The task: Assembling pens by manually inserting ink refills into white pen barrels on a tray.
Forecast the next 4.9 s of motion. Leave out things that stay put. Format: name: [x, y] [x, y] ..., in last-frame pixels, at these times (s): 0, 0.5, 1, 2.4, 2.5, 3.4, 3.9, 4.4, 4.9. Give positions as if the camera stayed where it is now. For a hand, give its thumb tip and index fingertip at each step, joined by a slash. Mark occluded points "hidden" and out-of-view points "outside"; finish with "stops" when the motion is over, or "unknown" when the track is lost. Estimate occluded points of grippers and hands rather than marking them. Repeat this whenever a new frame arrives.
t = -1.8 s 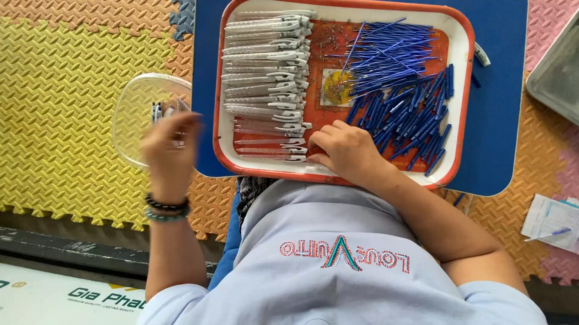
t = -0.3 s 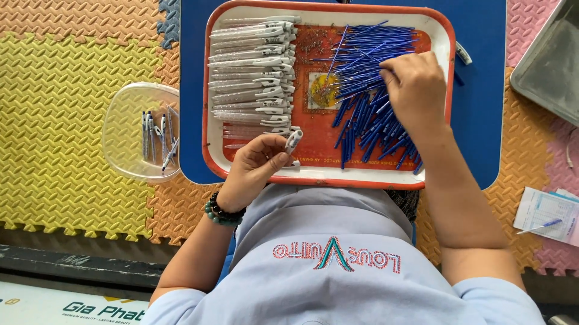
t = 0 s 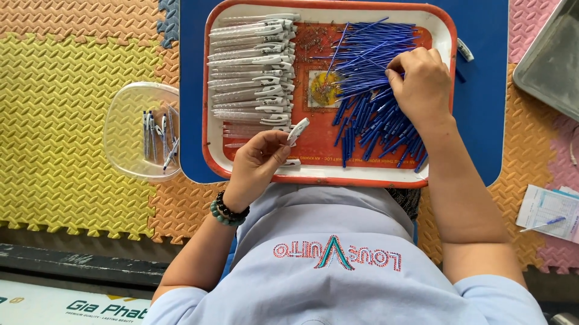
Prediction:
white pen barrel: [289, 143] [286, 139] [292, 147] [288, 144] [288, 144] [290, 144] [291, 142] [146, 107] hidden
white pen barrel: [291, 162] [291, 162] [291, 162] [291, 162] [291, 162] [291, 162] [291, 162] [291, 162] [270, 163]
blue plastic pen tube: hidden hidden hidden [325, 115] [325, 118] [327, 129] hidden hidden hidden
left hand: [288, 151]/[288, 139] [287, 143]/[287, 131] [293, 151]/[295, 139] [288, 147]/[289, 135] [289, 147]/[289, 135] [289, 145]/[292, 142] [290, 144]/[292, 142] [144, 115]/[141, 107] [264, 161]/[263, 157]
right hand: [388, 69]/[392, 68] [354, 105]/[352, 106] [348, 103]/[339, 101] [336, 114]/[331, 111] [335, 115]/[331, 112] [330, 128]/[327, 124] [325, 127]/[323, 130] [336, 100]/[339, 93] [310, 109]/[310, 106]

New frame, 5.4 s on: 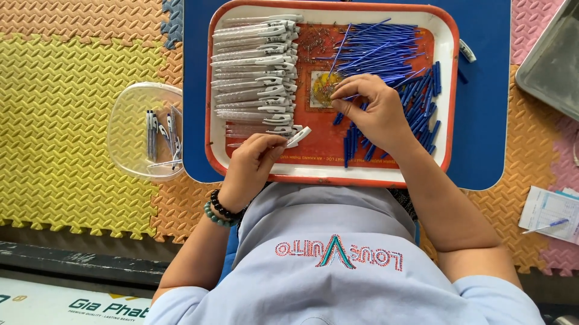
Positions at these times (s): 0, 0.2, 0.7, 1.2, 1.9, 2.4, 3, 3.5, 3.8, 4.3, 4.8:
white pen barrel: [285, 145] [291, 144] [290, 142] [291, 133] [310, 139] [310, 142] [300, 140] [300, 142] [300, 139] [308, 147] [295, 133]
thin blue ink refill: hidden hidden hidden hidden hidden hidden hidden [375, 82] [345, 101] [345, 115] [291, 133]
small metal spring: hidden [335, 101] [331, 107] [328, 108] [328, 111] [329, 115] hidden hidden hidden hidden hidden
left hand: [282, 147]/[286, 140] [287, 146]/[291, 139] [285, 143]/[288, 137] [282, 138]/[289, 128] [304, 142]/[313, 126] [304, 145]/[314, 132] [291, 145]/[301, 128] [293, 144]/[299, 127] [294, 143]/[298, 127] [301, 150]/[309, 135] [288, 135]/[294, 120]
right hand: [333, 101]/[334, 95] [331, 107]/[335, 97] [330, 113]/[335, 105] [328, 112]/[331, 104] [334, 111]/[335, 104] [335, 114]/[336, 108] [389, 76]/[389, 69] [389, 77]/[389, 71] [370, 92]/[367, 93] [369, 96]/[357, 98] [335, 113]/[334, 111]

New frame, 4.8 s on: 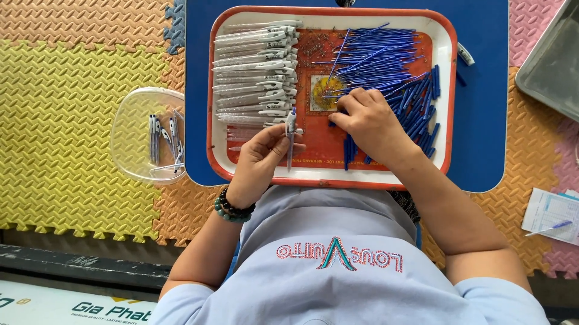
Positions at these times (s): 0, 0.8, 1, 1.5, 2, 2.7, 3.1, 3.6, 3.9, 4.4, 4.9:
white pen barrel: [290, 138] [299, 151] [300, 149] [302, 145] [301, 145] [292, 141] [295, 142] [294, 146] [291, 145] [146, 117] hidden
thin blue ink refill: [290, 137] [301, 145] [301, 146] [302, 145] hidden hidden hidden hidden hidden hidden hidden
blue plastic pen tube: hidden [334, 109] [325, 120] [338, 102] [334, 114] [331, 126] [327, 133] hidden hidden hidden hidden
left hand: [288, 138]/[294, 124] [298, 145]/[305, 134] [299, 144]/[307, 134] [300, 144]/[306, 132] [301, 145]/[308, 133] [291, 143]/[300, 136] [294, 144]/[302, 138] [291, 147]/[300, 142] [291, 145]/[298, 139] [145, 123]/[141, 115] [268, 151]/[269, 144]
right hand: [334, 116]/[334, 115] [333, 110]/[328, 89] [324, 118]/[316, 103] [336, 102]/[333, 89] [342, 110]/[339, 100] [341, 122]/[339, 117] [329, 132]/[326, 128] [324, 135]/[322, 132] [323, 133]/[321, 132] [320, 120]/[307, 118] [325, 118]/[326, 114]

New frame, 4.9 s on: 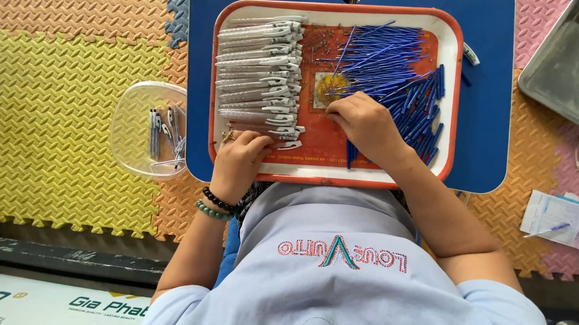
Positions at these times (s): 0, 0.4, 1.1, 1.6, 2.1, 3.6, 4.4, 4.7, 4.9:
white pen barrel: [271, 144] [289, 142] [292, 146] [293, 137] [290, 135] [292, 141] [292, 132] [296, 133] [299, 136]
thin blue ink refill: hidden hidden hidden [359, 91] [342, 114] [339, 111] [299, 126] [302, 127] [302, 131]
left hand: [271, 148]/[272, 141] [286, 144]/[294, 135] [292, 148]/[299, 138] [287, 141]/[294, 133] [284, 140]/[291, 132] [288, 144]/[295, 135] [288, 138]/[294, 129] [290, 140]/[295, 130] [294, 142]/[300, 134]
right hand: [328, 116]/[329, 112] [332, 124]/[328, 118] [347, 112]/[347, 111] [377, 93]/[376, 92] [373, 110]/[369, 109] [371, 91]/[365, 92] [367, 91]/[373, 88] [362, 101]/[361, 102] [357, 103]/[352, 103]

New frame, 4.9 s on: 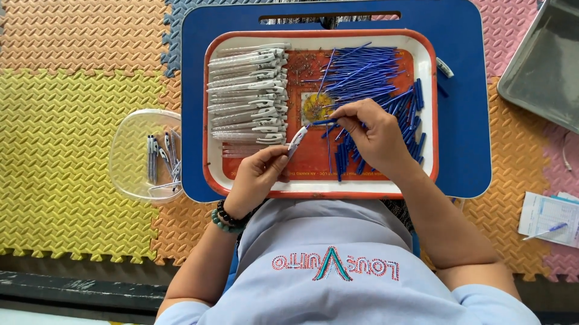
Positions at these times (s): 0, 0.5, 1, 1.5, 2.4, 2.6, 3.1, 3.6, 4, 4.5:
white pen barrel: [288, 153] [292, 153] [289, 156] [284, 155] [287, 158] [287, 160] [282, 156] [283, 155] [282, 154] [154, 135]
blue plastic pen tube: [326, 121] [328, 116] [325, 131] [325, 137] [320, 147] hidden hidden hidden hidden hidden
left hand: [284, 158]/[290, 151] [287, 157]/[293, 149] [285, 160]/[291, 150] [280, 158]/[289, 151] [282, 160]/[289, 153] [282, 162]/[290, 157] [280, 159]/[285, 153] [282, 159]/[287, 153] [281, 158]/[286, 151] [152, 145]/[153, 141]
right hand: [339, 119]/[334, 119] [345, 110]/[340, 112] [337, 124]/[334, 122] [338, 133]/[334, 129] [324, 144]/[322, 144] [321, 147]/[318, 147] [317, 141]/[315, 144] [315, 134]/[318, 146] [312, 131]/[321, 151] [319, 120]/[321, 117]

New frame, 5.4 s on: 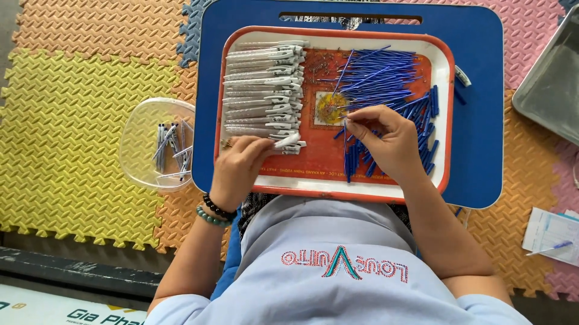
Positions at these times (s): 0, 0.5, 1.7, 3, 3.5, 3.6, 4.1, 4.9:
white pen barrel: [271, 146] [307, 159] stops
blue plastic pen tube: hidden hidden hidden [348, 130] [340, 139] [339, 138] hidden hidden
small metal spring: [344, 118] [332, 135] hidden hidden hidden hidden hidden hidden
left hand: [271, 151]/[274, 143] [307, 164]/[311, 154] stops
right hand: [349, 126]/[350, 118] [336, 139]/[337, 131] [343, 126]/[343, 121] [342, 134]/[347, 119] [345, 133]/[342, 130] [344, 134]/[339, 132] [336, 139]/[333, 139] [338, 133]/[344, 151]

